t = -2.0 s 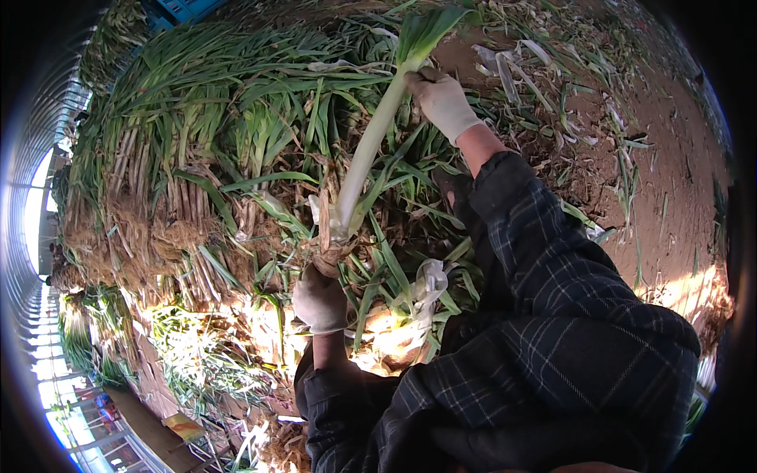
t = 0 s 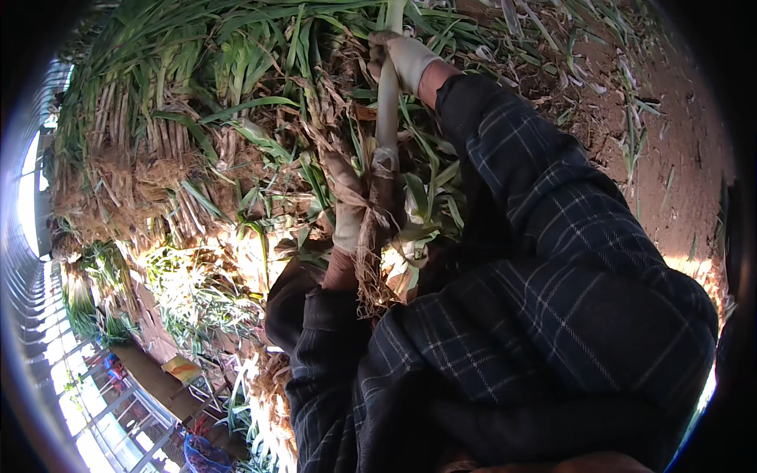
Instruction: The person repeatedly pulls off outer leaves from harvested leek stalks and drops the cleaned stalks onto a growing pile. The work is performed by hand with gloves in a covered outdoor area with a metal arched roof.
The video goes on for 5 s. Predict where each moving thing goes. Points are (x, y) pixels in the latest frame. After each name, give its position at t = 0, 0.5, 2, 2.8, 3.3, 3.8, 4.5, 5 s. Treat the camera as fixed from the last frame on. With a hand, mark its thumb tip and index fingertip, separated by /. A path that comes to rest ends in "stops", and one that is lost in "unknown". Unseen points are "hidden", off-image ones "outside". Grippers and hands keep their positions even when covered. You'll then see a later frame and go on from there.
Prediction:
leek with slender white stalk: (388, 95) (428, 78) (275, 460) hidden hidden hidden hidden hidden
peeled outer leek leaves: (374, 219) (369, 281) (334, 462) stops
left hand: (353, 171)/(347, 156) (324, 292)/(312, 278) (253, 433)/(260, 431) outside/(359, 454) (428, 458)/(439, 447) (364, 436)/(384, 432) (301, 224)/(298, 226) (316, 235)/(310, 233)
right hand: (380, 32)/(371, 36) (469, 12)/(467, 14) (278, 250)/(277, 243) (384, 178)/(383, 177) (386, 203)/(383, 202) (385, 199)/(385, 198) (359, 145)/(363, 145) (316, 148)/(323, 150)

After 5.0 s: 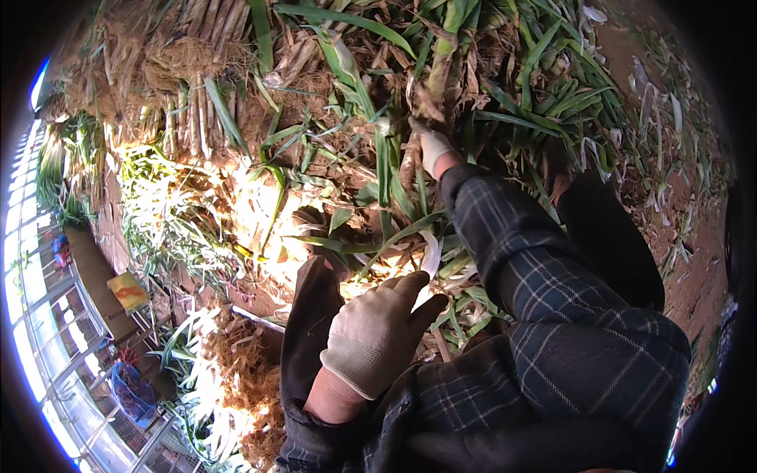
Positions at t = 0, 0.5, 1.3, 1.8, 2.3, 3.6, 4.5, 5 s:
thick leek with green top: (439, 71) (494, 135) (563, 118) (583, 211) (526, 118) (539, 107) (528, 104) (519, 114)
left hand: (438, 304)/(418, 285) (482, 271)/(450, 244) (483, 292)/(468, 266) (501, 269)/(485, 254) (469, 286)/(451, 274) (459, 261)/(445, 245) (435, 236)/(423, 228) (404, 242)/(395, 243)
right hand: (411, 121)/(414, 127) (484, 102)/(483, 111) (595, 41)/(586, 35) unknown

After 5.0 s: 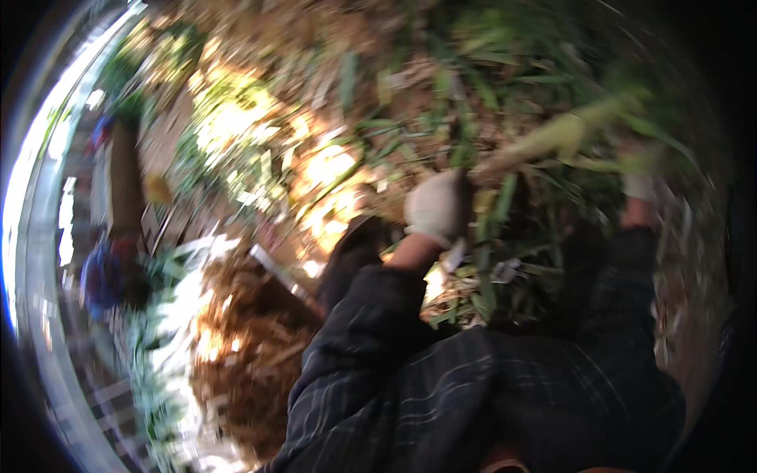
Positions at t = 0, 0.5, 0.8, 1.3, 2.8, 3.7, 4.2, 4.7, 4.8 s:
thick leek with green top: (550, 137) (546, 103) (572, 124) (585, 143) (605, 147) (603, 161) (605, 177) (609, 162) (605, 160)
left hand: (470, 185)/(462, 188) (468, 175)/(451, 175) (483, 194)/(462, 188) (498, 206)/(484, 196) (485, 226)/(484, 217) (500, 236)/(493, 226) (497, 250)/(506, 237) (490, 267)/(497, 248) (490, 265)/(496, 249)
right hand: (606, 145)/(604, 130) (552, 157)/(550, 147) (632, 121)/(618, 110) (634, 129)/(625, 121) (657, 139)/(651, 127) (665, 154)/(655, 131) (657, 156)/(646, 131) (641, 144)/(635, 130) (623, 138)/(610, 126)

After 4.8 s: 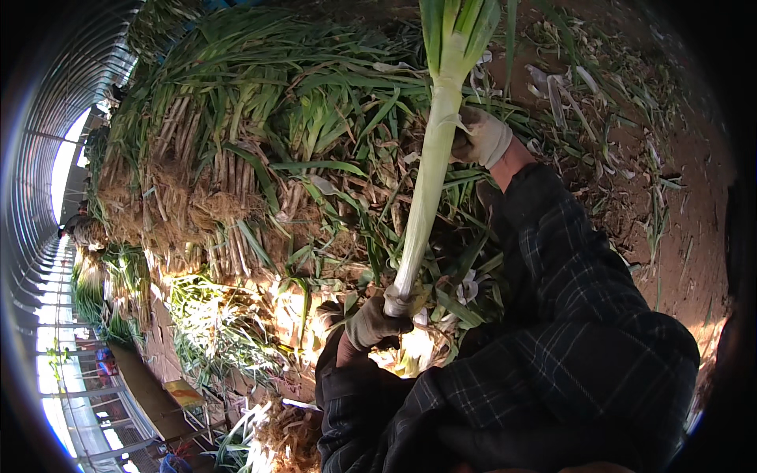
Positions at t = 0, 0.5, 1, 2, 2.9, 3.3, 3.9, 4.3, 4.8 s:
thick leek with green top: (432, 166) (433, 156) (398, 174) (414, 166) (426, 150) (431, 156) (427, 145) (420, 160) (421, 153)
left hand: (410, 324)/(411, 306) (412, 289)/(407, 285) (393, 268)/(391, 273) (385, 269)/(376, 267) (398, 265)/(386, 263) (408, 275)/(398, 266) (412, 278)/(405, 265) (425, 298)/(431, 289) (416, 272)/(410, 271)
right hand: (432, 128)/(414, 132) (448, 104)/(441, 104) (444, 246)/(431, 242) (454, 95)/(433, 95) (463, 90)/(444, 94) (437, 125)/(430, 107) (443, 238)/(444, 230) (440, 107)/(412, 110) (431, 111)/(419, 115)

